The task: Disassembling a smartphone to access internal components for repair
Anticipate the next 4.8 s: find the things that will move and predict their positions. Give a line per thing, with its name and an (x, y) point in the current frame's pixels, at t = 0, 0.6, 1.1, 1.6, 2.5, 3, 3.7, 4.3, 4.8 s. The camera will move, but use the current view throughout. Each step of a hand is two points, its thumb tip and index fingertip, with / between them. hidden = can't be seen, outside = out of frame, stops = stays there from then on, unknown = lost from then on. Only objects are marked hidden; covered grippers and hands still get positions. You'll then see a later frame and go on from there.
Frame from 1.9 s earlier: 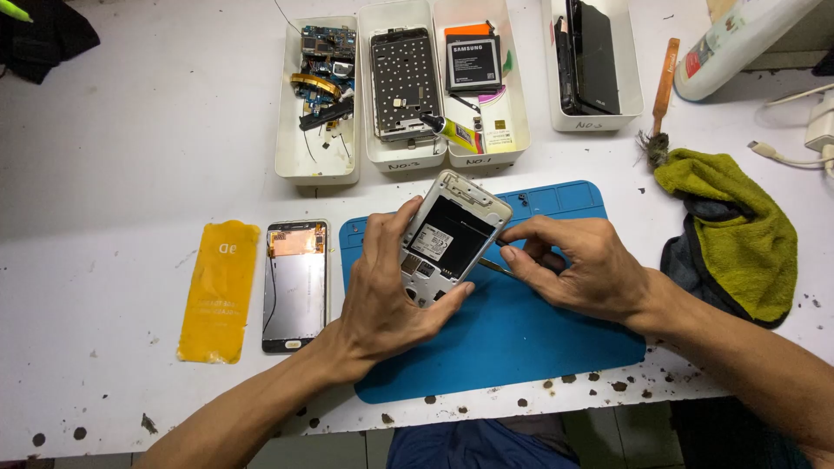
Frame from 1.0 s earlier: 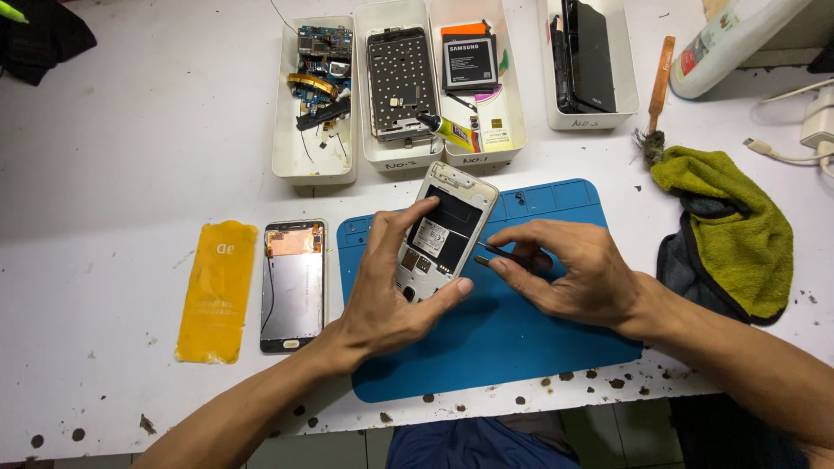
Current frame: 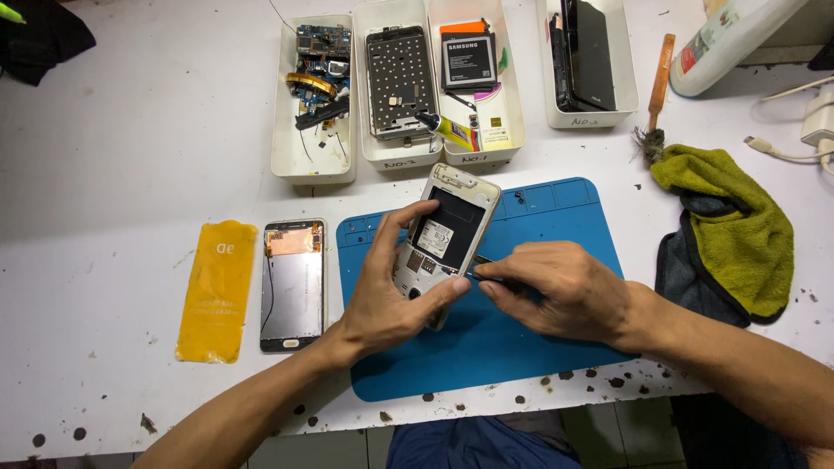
silver phone housing frame: (444, 241) (446, 244) (441, 244) (433, 240) (432, 244) (430, 241) (433, 236) (427, 236) (441, 248)
phone chassis with circuit board: (447, 229) (448, 232) (445, 233) (435, 226) (434, 231) (431, 227) (432, 220) (424, 223) (438, 233)
small black screwdriver: (511, 284) (512, 277) (512, 274) (509, 270) (506, 275) (505, 274) (505, 265) (488, 295) (483, 301)
left hand: (465, 285)/(434, 200) (436, 255)/(424, 198) (435, 258)/(419, 208) (429, 250)/(410, 199) (428, 253)/(415, 205) (426, 251)/(411, 204) (461, 285)/(414, 195) (457, 299)/(392, 186) (458, 315)/(433, 207)
right hand: (484, 280)/(472, 275) (483, 271)/(479, 273) (477, 269)/(472, 270) (480, 265)/(469, 258) (479, 270)/(466, 269) (483, 266)/(470, 270) (487, 259)/(474, 255) (485, 303)/(466, 279) (484, 303)/(474, 302)

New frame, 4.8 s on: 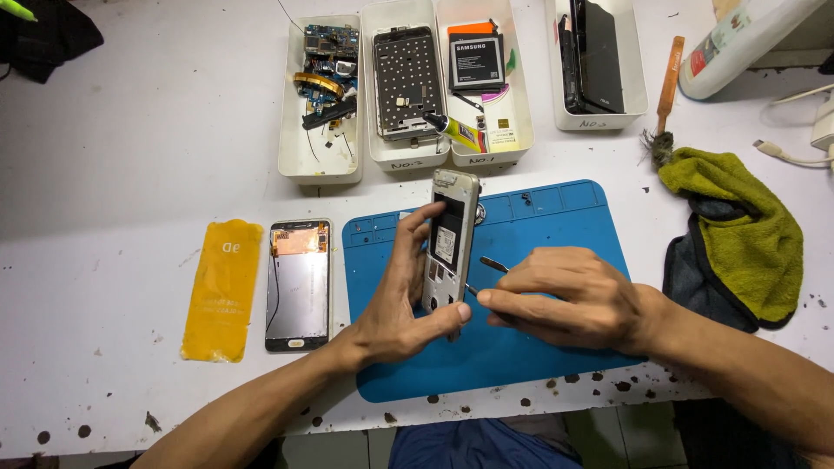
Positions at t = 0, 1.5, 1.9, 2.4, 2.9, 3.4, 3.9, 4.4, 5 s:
silver phone housing frame: (450, 250) (479, 248) (475, 247) (475, 248) (479, 252) (478, 253) (474, 249) (480, 257) (484, 250)
phone chassis with circuit board: (447, 234) (479, 238) (474, 237) (474, 238) (477, 242) (477, 243) (473, 240) (480, 241) (480, 240)
small black screwdriver: (493, 304) hidden hidden hidden hidden (503, 289) hidden hidden (497, 299)
left hand: (467, 317)/(441, 208) (485, 309)/(478, 276) (486, 304)/(474, 272) (484, 308)/(470, 276) (488, 316)/(473, 286) (488, 317)/(474, 289) (484, 311)/(466, 282) (466, 288)/(472, 276) (476, 335)/(479, 265)
right hand: (493, 306)/(483, 305) (508, 299)/(495, 282) (510, 298)/(495, 282) (509, 304)/(493, 287) (503, 315)/(493, 296) (524, 303)/(505, 286) (500, 310)/(486, 299) (502, 297)/(481, 291) (511, 294)/(490, 293)

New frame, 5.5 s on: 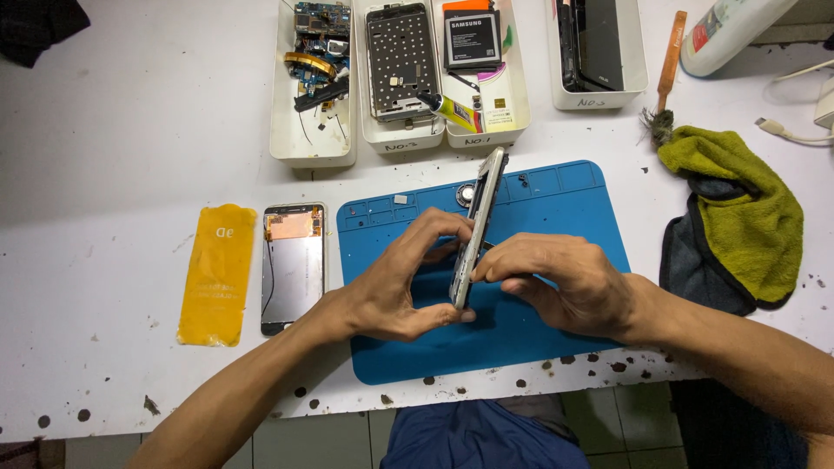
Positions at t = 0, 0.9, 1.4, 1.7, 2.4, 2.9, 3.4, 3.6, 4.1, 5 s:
small black screwdriver: hidden hidden hidden hidden hidden hidden hidden hidden (492, 293) (567, 166)
left hand: (471, 311)/(473, 242) (471, 309)/(472, 242) (472, 308)/(479, 239) (478, 304)/(493, 230) (480, 312)/(500, 251) (481, 308)/(498, 252) (481, 310)/(500, 252) (480, 311)/(500, 254) (476, 309)/(495, 257) (477, 309)/(494, 257)
right hand: (504, 281)/(485, 277) (501, 297)/(486, 290) (489, 298)/(470, 285) (489, 287)/(466, 276) (489, 286)/(471, 276) (481, 297)/(470, 282) (479, 297)/(477, 286) (478, 298)/(478, 285) (496, 302)/(477, 285) (572, 167)/(556, 165)

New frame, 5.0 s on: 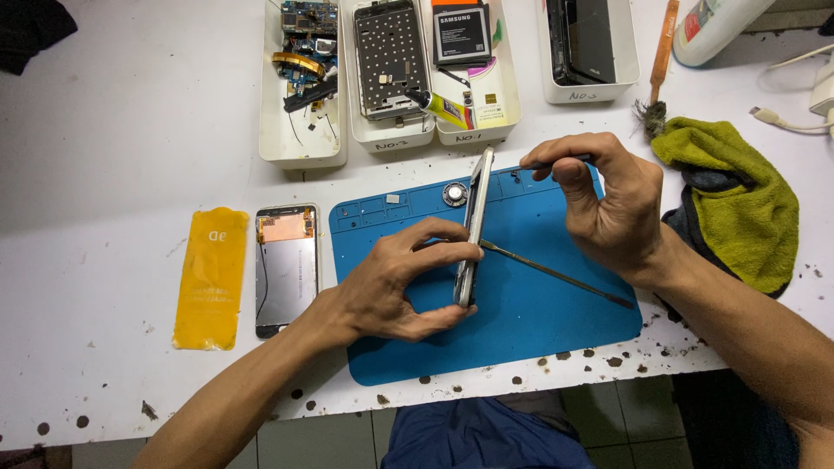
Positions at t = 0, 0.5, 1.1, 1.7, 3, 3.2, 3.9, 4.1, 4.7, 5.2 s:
silver phone housing frame: (474, 228) (477, 229) (474, 227) (476, 228) (459, 208) (458, 205) (451, 211) (416, 199) (386, 219) (382, 247)
small black screwdriver: (554, 162) (557, 160) (551, 163) (569, 199) (570, 228) stops
left hand: (468, 307)/(484, 255) (467, 302)/(486, 256) (468, 304)/(482, 254) (467, 313)/(471, 237) (414, 220)/(429, 203) (410, 210)/(420, 195) (385, 206)/(390, 207) (357, 186)/(352, 207) (331, 169)/(336, 190) (354, 189)/(353, 209)
right hand: (559, 162)/(544, 160) (567, 154)/(545, 154) (560, 155)/(543, 155) (547, 204)/(574, 202) (531, 176)/(516, 164) (530, 178)/(516, 164) (520, 192)/(505, 174) (546, 224)/(510, 168) (548, 250)/(472, 214) (533, 245)/(480, 229)

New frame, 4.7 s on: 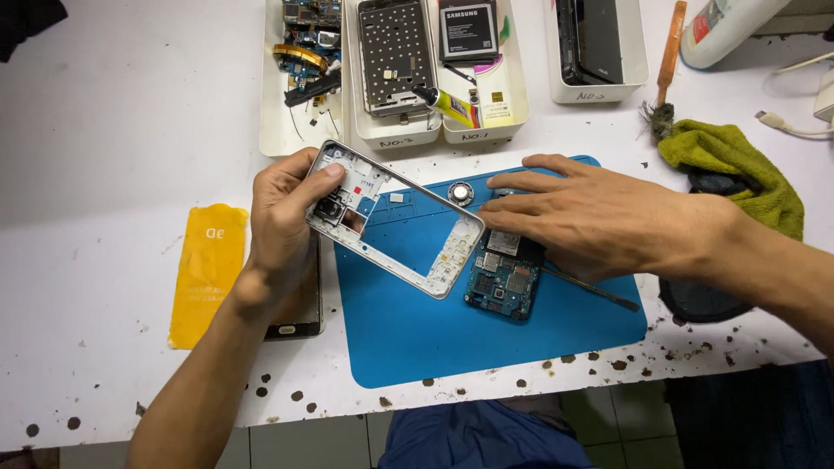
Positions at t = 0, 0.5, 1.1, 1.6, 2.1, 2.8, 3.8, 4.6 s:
silver phone housing frame: (394, 219) (387, 249) (424, 290) (426, 299) stops
phone chassis with circuit board: (511, 254) (518, 261) (540, 265) (539, 269) (515, 257) (516, 268) (512, 271) (497, 276)
left hand: (340, 167)/(344, 188) (362, 188)/(360, 208) (433, 235)/(424, 231) (415, 224)/(426, 203) (375, 194)/(369, 191) (439, 270)/(459, 261) (435, 262)/(437, 260) (433, 266)/(430, 251)
right hand: (555, 252)/(480, 215) (542, 247)/(489, 230) (574, 277)/(525, 220) (574, 280)/(524, 224) (541, 271)/(510, 214) (533, 287)/(509, 232) (531, 306)/(518, 207) (549, 302)/(489, 251)

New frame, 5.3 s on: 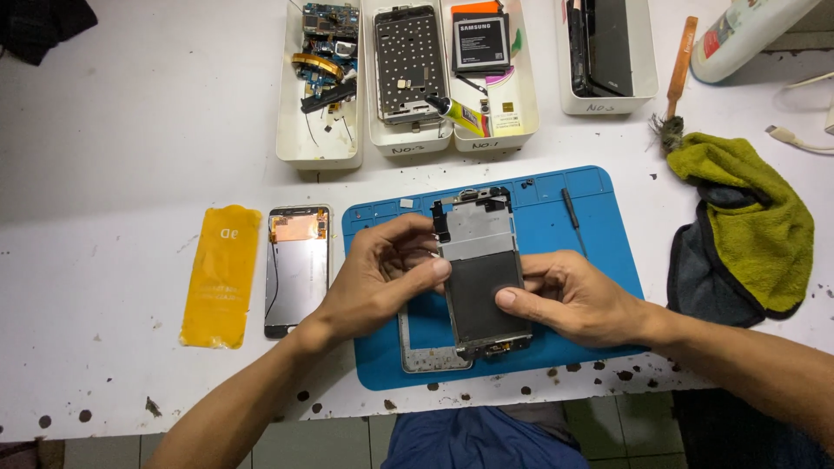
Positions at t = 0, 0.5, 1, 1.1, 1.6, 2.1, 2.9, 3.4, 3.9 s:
phone chassis with circuit board: (482, 274) (484, 275) (483, 281) (483, 282) (487, 270) (498, 245) (487, 230) (477, 254) (472, 266)
left hand: (445, 261)/(456, 237) (445, 270)/(452, 244) (442, 248)/(455, 232) (438, 243)/(450, 225) (440, 246)/(451, 229) (470, 301)/(466, 283) (466, 293)/(458, 272) (445, 257)/(445, 252) (432, 237)/(438, 239)
right hand: (496, 295)/(465, 290) (503, 301)/(475, 293) (493, 302)/(464, 293) (500, 307)/(472, 297) (504, 268)/(468, 278) (520, 252)/(484, 253) (521, 300)/(494, 247) (514, 317)/(482, 269) (511, 326)/(479, 282)

